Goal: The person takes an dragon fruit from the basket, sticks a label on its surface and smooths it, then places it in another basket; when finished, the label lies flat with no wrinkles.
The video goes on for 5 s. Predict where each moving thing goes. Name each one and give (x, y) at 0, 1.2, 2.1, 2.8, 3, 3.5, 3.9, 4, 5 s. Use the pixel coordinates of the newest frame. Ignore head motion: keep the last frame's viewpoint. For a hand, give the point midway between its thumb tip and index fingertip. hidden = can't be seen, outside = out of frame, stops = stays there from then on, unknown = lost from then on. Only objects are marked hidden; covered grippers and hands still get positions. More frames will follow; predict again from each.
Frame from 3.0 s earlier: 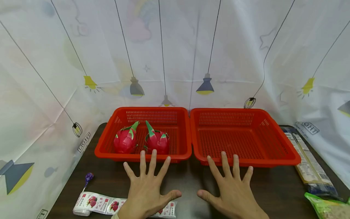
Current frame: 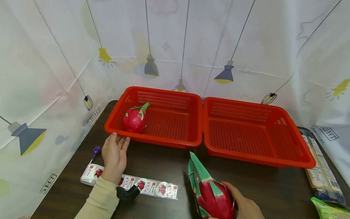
pink dragon fruit: hidden (212, 183) (216, 176) stops
roll strip of fruit labels: (126, 182) (115, 180) (118, 174) (118, 171) (114, 171) (138, 195) (104, 181) (104, 181) (125, 185)
white dragon fruit sticker label: (166, 190) (166, 190) (174, 183) (169, 196) (168, 198) (165, 203) (176, 213) (178, 213) (219, 196)
white dragon fruit sticker label: (144, 186) (144, 186) hidden (150, 190) (151, 196) (147, 196) (143, 188) (143, 189) (141, 186)
left hand: (123, 130) (160, 188) (164, 182) (166, 181) (165, 186) (160, 187) (152, 180) (152, 179) (218, 185)

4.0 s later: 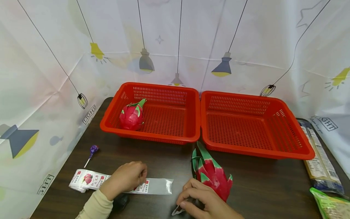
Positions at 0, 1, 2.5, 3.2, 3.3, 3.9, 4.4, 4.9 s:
pink dragon fruit: (214, 176) (214, 176) (214, 176) (218, 183) (217, 182) (210, 180) (203, 197) (254, 114)
roll strip of fruit labels: (100, 181) (114, 182) stops
white dragon fruit sticker label: (177, 210) (218, 192) (217, 176) (214, 175) (213, 175) (208, 175) (196, 191) (248, 109)
left hand: (150, 177) (217, 181) (217, 160) (217, 173) (216, 172) (213, 174) (202, 182) (251, 116)
right hand: (186, 200) (227, 190) (230, 183) (229, 178) (233, 177) (313, 156) stops

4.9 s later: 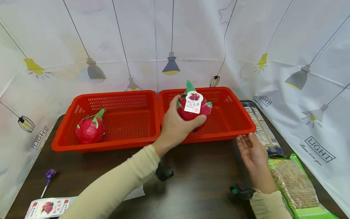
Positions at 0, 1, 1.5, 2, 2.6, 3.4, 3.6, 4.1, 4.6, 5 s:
pink dragon fruit: (194, 106) (219, 117) (216, 119) stops
pink dragon fruit: (90, 130) (90, 130) (90, 130) (90, 130) (90, 130) (88, 126) (91, 125) (132, 146) (164, 178) (161, 175)
white dragon fruit sticker label: (194, 102) (222, 114) stops
left hand: (197, 108) (222, 115) (214, 108) (62, 140) (67, 138) (69, 139) (69, 139) (69, 138) (69, 137) (67, 139)
right hand: (252, 129) (251, 129) (251, 131) (227, 138) (104, 125) (94, 129) (98, 125) (140, 143) (172, 174) (170, 170)

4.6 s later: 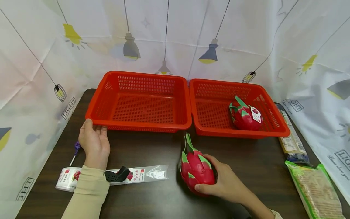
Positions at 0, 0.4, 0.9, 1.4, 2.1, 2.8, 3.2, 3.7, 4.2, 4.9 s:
pink dragon fruit: (197, 171) (192, 167) stops
roll strip of fruit labels: (111, 174) (111, 174) (101, 178) (102, 178) (92, 179) (106, 175) (120, 194) (124, 186) (124, 184) (118, 182)
white dragon fruit sticker label: (135, 175) (135, 175) (135, 175) (135, 175) (136, 176) (140, 195) (139, 196) (139, 198) (161, 200) (212, 161)
left hand: (100, 115) (98, 118) (151, 170) (145, 175) (144, 178) (150, 189) (138, 182) (139, 177) (134, 176) (211, 155)
right hand: (203, 168) (199, 163) (200, 162) (211, 151) (186, 159) (152, 188) (152, 189) (155, 192) (176, 195) (218, 161)

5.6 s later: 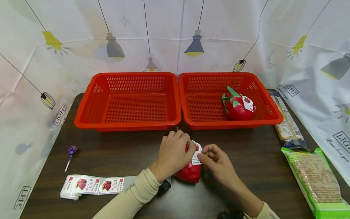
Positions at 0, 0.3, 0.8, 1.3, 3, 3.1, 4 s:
pink dragon fruit: (189, 167) (189, 167) (189, 167) (189, 167) (179, 168) (181, 168) (212, 98)
white dragon fruit sticker label: (197, 154) (195, 153) (195, 154) (193, 155) (180, 161) (182, 163) (215, 90)
left hand: (195, 145) (194, 145) (194, 144) (191, 140) (184, 158) (186, 158) (216, 92)
right hand: (205, 153) (203, 154) (203, 158) (202, 156) (279, 119) stops

